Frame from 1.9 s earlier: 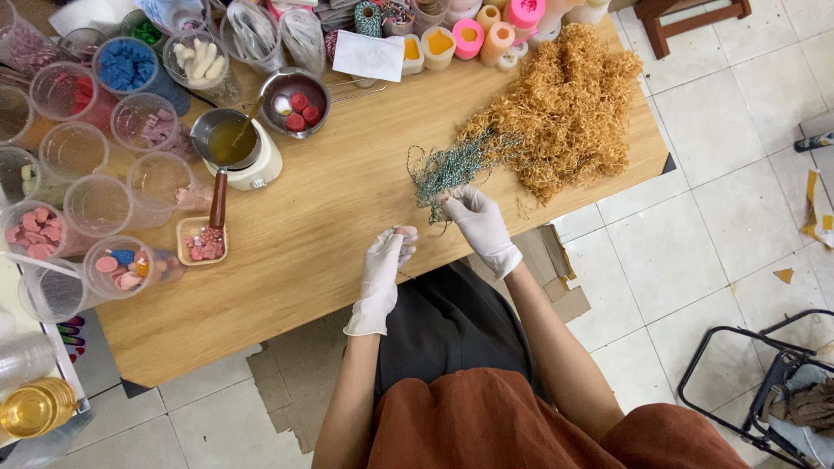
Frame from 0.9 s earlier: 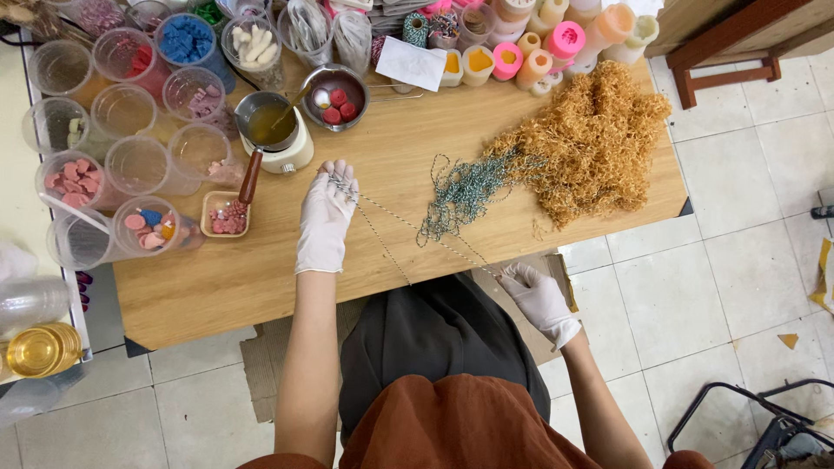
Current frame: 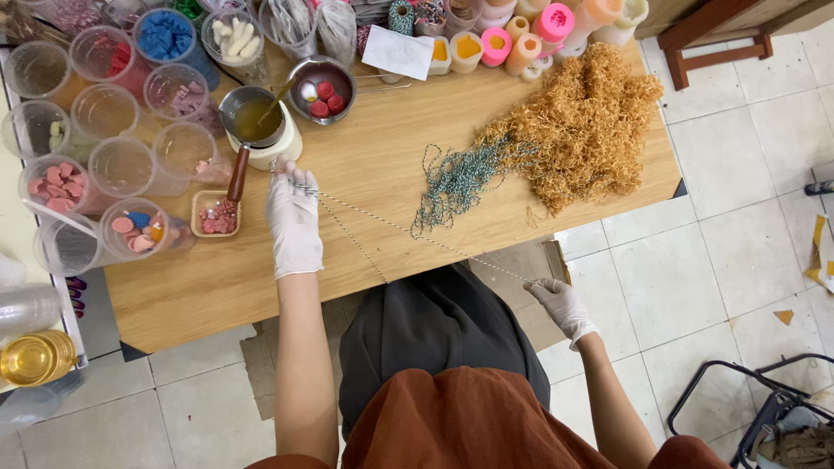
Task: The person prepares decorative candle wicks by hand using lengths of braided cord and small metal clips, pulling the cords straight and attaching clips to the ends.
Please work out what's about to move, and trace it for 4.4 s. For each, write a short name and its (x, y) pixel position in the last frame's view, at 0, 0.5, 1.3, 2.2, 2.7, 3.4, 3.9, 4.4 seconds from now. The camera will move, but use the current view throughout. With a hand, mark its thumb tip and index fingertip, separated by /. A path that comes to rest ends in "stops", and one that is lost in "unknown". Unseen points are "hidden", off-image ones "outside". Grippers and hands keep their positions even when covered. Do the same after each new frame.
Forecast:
bunch of green-and-white braided cords: (313, 195) (345, 226) (394, 248) (416, 239) (386, 221) (353, 210) (227, 229) (204, 229)
left hand: (277, 170)/(281, 159) (323, 180)/(318, 166) (381, 211)/(390, 224) (409, 213)/(419, 214) (369, 194)/(374, 205) (311, 180)/(316, 193) (119, 220)/(139, 249) (105, 227)/(121, 253)
right hand: (526, 288)/(527, 292) (493, 242)/(500, 237) (448, 198)/(442, 201) (424, 235)/(431, 231) (445, 248)/(444, 242) (466, 245)/(467, 238) (538, 209)/(540, 205) (579, 239)/(570, 239)

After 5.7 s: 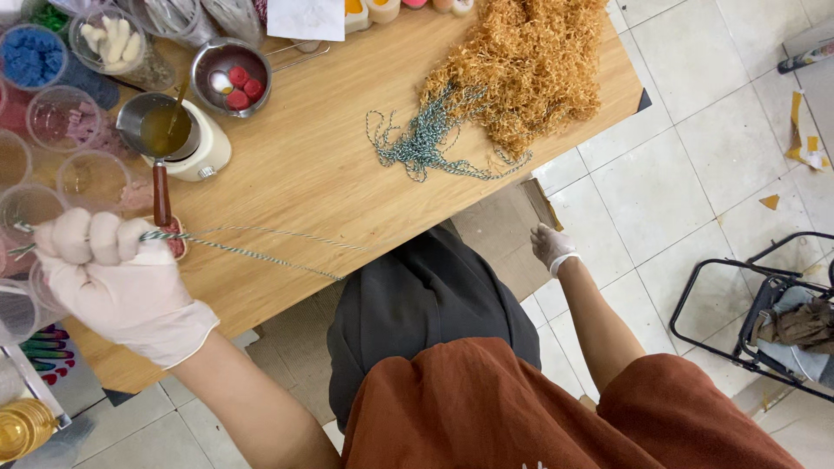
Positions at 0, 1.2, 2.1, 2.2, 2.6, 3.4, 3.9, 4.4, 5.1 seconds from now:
bunch of green-and-white braided cords: (176, 237) (345, 225) (362, 230) (359, 236) (349, 235) (380, 146) (370, 214) (277, 213) (257, 213)
left hand: (50, 237)/(71, 266) (193, 197)/(198, 216) (328, 191)/(338, 200) (326, 196)/(337, 199) (325, 193)/(337, 193) (384, 161)/(386, 147) (335, 152)/(348, 156) (147, 177)/(168, 197) (122, 182)/(144, 205)
right hand: (542, 221)/(537, 223) (510, 250)/(516, 255) (399, 119)/(403, 112) (395, 126)/(400, 122) (398, 116)/(402, 115) (387, 139)/(381, 132) (378, 169)/(372, 183) (492, 210)/(490, 220) (529, 228)/(529, 233)

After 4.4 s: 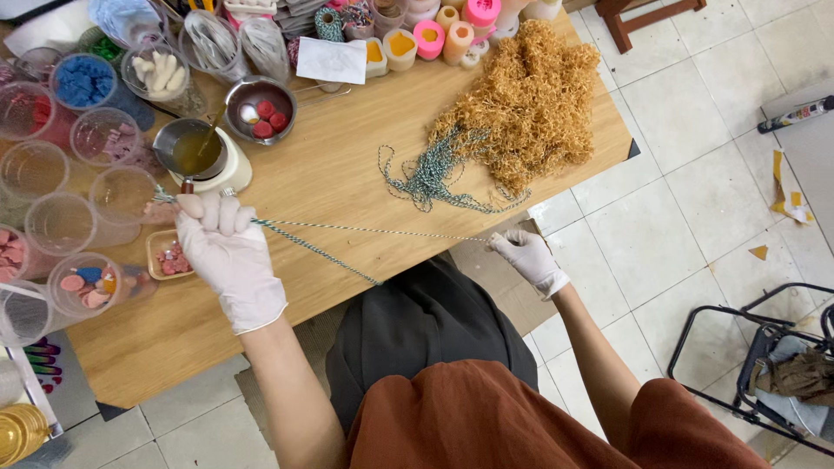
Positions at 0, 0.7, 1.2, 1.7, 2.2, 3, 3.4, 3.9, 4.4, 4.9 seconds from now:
bunch of green-and-white braided cords: (293, 238) (273, 239) (274, 241) (348, 267) (399, 200) (405, 208) (405, 209) (394, 222) (390, 229) (387, 243)
knotted green-and-white cord: hidden hidden hidden (427, 195) (432, 207) (433, 215) (442, 220) (450, 231) (460, 237) (468, 242)
left hand: (180, 203)/(198, 221) (156, 208)/(173, 229) (159, 216)/(178, 236) (335, 208)/(345, 207) (396, 208)/(414, 218) (396, 222)/(416, 208) (398, 223)/(418, 218) (414, 225)/(435, 234) (417, 240)/(421, 248) (459, 250)/(428, 252)
right hand: (492, 241)/(490, 250) (528, 260)/(528, 265) (421, 220)/(433, 211) (431, 196)/(430, 199) (447, 202)/(445, 207) (443, 222)/(440, 223) (450, 224)/(452, 224) (462, 234)/(467, 227) (478, 221)/(479, 228) (481, 230)/(486, 238)

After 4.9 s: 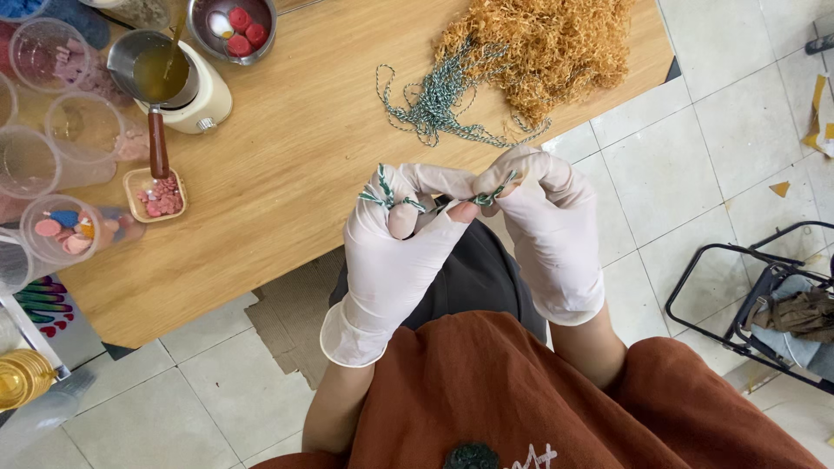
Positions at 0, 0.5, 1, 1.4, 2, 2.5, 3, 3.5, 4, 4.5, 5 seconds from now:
bunch of green-and-white braided cords: (384, 195) (380, 209) (418, 242) (417, 233) (532, 284) (527, 284) (323, 180) (296, 175) (392, 199) (459, 264) (492, 266)
knotted green-and-white cord: (485, 198) (481, 195) (476, 184) (466, 183) hidden hidden (401, 214) (426, 225) (498, 170) (487, 166) (487, 168)
left hand: (473, 208)/(435, 209) (467, 205)/(419, 216) (465, 195)/(435, 220) (468, 199)/(423, 228) (528, 248)/(512, 257) (520, 261)/(532, 257) (377, 190)/(350, 195) (378, 201)/(346, 200) (484, 200)/(428, 223) (475, 188)/(441, 242) (455, 223)/(461, 225)
right hand: (501, 184)/(506, 194) (511, 180)/(519, 175) (491, 200)/(505, 185) (498, 189)/(500, 188) (588, 50)/outside (628, 24)/outside (524, 108)/(504, 83) (446, 203)/(446, 190) (533, 135)/(546, 116) (526, 195)/(539, 172) (503, 191)/(525, 165)

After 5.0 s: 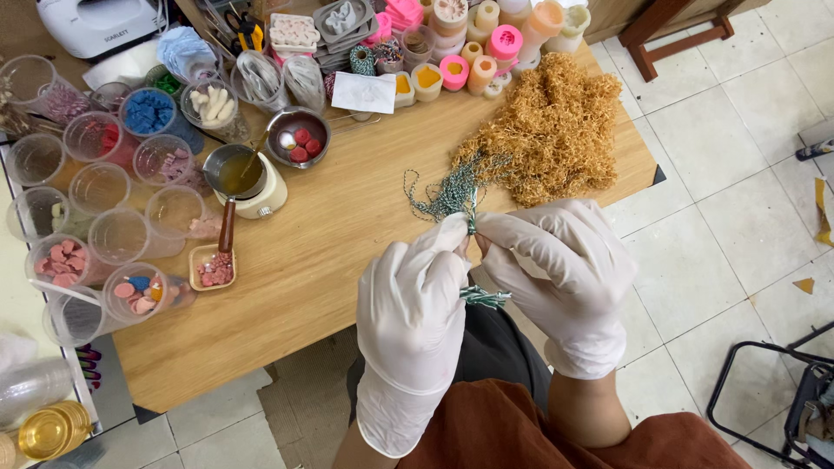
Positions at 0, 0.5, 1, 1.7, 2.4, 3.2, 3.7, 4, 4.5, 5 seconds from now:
bunch of green-and-white braided cords: (482, 297) (461, 288) (475, 307) (430, 291) (438, 311) (448, 313) (387, 273) (401, 237) (369, 258) (354, 248)
knotted green-and-white cord: (472, 224) (480, 230) (486, 224) (472, 237) (475, 246) (469, 251) (459, 244) (468, 234) (466, 236) (508, 233)
left hand: (453, 267)/(455, 265) (468, 251)/(454, 260) (478, 237)/(458, 265) (463, 239)/(436, 272) (464, 250)/(438, 287) (456, 258)/(429, 290) (462, 268)/(401, 277) (465, 267)/(446, 229) (418, 262)/(371, 272) (336, 216)/(342, 206)
right hand: (485, 240)/(493, 219) (488, 239)/(501, 241) (491, 242)/(507, 243) (484, 256)/(494, 254) (483, 254)/(493, 254) (476, 263)/(488, 265) (477, 249)/(490, 254) (480, 245)/(489, 238) (510, 222)/(520, 205) (566, 216)/(580, 209)

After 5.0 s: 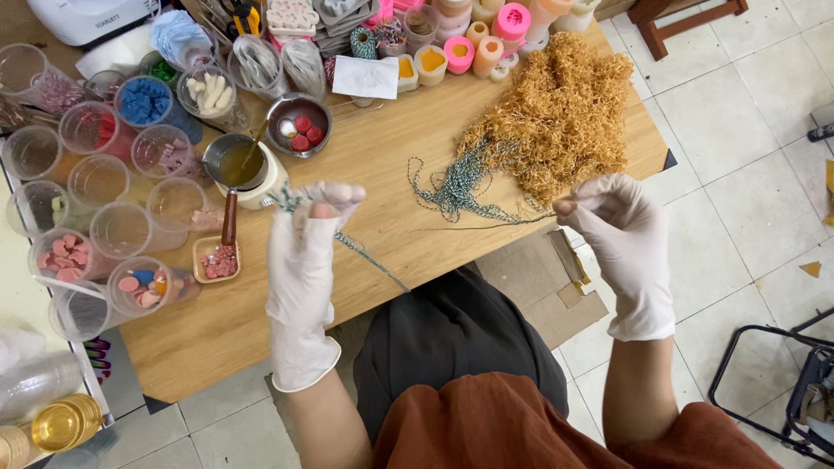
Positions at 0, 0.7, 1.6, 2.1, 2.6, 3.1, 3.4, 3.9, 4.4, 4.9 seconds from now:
bunch of green-and-white braided cords: (349, 244) (383, 211) (451, 255) (357, 267) (351, 259) (358, 254) (360, 256) (395, 223) (337, 233) (298, 247)
knotted green-and-white cord: (508, 224) (483, 277) hidden hidden hidden hidden hidden hidden hidden hidden
single green-and-white cord: hidden hidden hidden hidden hidden hidden (407, 170) (403, 165) (391, 233) (403, 261)
left hand: (330, 211)/(336, 200) (411, 242)/(393, 221) (439, 271)/(457, 257) (350, 261)/(362, 270) (352, 268)/(359, 266) (360, 265)/(371, 267) (360, 264)/(371, 269) (374, 182)/(382, 192) (285, 197)/(291, 207) (209, 213)/(215, 217)
right hand: (568, 207)/(582, 200) (576, 283)/(589, 277) (462, 261)/(459, 260) (515, 227)/(518, 221) (406, 198)/(421, 183) (401, 175)/(420, 175) (414, 172)/(417, 176) (412, 170)/(405, 166) (449, 250)/(443, 246) (528, 293)/(529, 292)

